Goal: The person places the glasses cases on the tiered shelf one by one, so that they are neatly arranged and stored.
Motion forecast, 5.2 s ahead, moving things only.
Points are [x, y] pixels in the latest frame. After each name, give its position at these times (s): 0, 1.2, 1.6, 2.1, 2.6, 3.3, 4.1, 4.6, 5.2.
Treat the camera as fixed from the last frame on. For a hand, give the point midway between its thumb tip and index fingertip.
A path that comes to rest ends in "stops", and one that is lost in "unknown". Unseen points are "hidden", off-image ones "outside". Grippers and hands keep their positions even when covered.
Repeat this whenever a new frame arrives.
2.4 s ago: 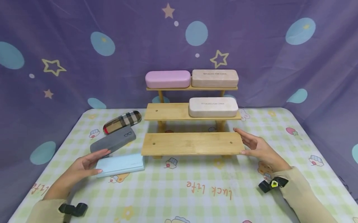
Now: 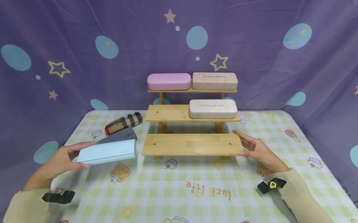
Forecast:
light blue glasses case: [107, 152] [146, 111] [156, 108] [165, 108] stops
left hand: [89, 153] [129, 112] [140, 109] [149, 108] [149, 108] [150, 107] [125, 116] [106, 128] [97, 138]

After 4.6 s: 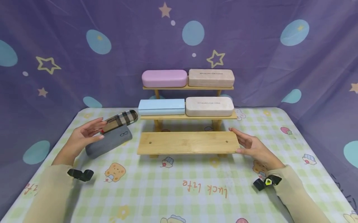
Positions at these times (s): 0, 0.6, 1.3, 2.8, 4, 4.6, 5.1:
gray glasses case: [109, 142] [109, 142] [109, 142] [105, 140] [127, 130] [154, 131] [177, 134]
left hand: [99, 127] [90, 137] [93, 143] [90, 142] [107, 133] [134, 132] [157, 134]

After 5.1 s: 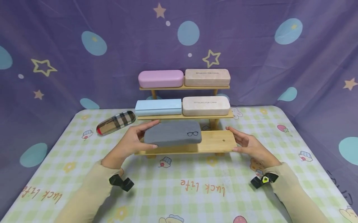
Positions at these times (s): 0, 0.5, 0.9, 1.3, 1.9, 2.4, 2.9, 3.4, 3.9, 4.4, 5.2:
gray glasses case: [173, 133] [191, 134] [200, 135] [206, 136] [208, 137] stops
left hand: [154, 134] [173, 135] [182, 135] [189, 135] [191, 135] [192, 136] [192, 136] [190, 134] [171, 128] [136, 120] [106, 115]

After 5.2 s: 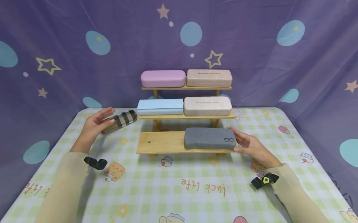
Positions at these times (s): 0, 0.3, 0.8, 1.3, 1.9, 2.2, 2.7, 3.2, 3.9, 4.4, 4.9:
plaid glasses case: [119, 121] [119, 121] [119, 121] [119, 121] [118, 121] [118, 121] [116, 115] [110, 111] [118, 106] [136, 115] [150, 132]
left hand: [109, 114] [107, 114] [106, 115] [107, 119] [109, 122] [108, 123] [106, 118] [100, 115] [106, 110] [122, 119] [136, 133]

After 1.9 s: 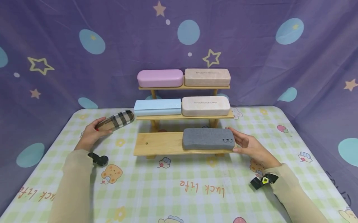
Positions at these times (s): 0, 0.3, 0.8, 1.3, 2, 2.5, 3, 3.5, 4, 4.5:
plaid glasses case: [115, 122] [114, 122] [111, 116] [105, 113] [113, 108] [132, 118] [146, 134] [153, 139] [155, 139] [156, 140]
left hand: [105, 123] [104, 124] [102, 119] [95, 116] [102, 111] [119, 121] [133, 135] [140, 139] [143, 138] [143, 137]

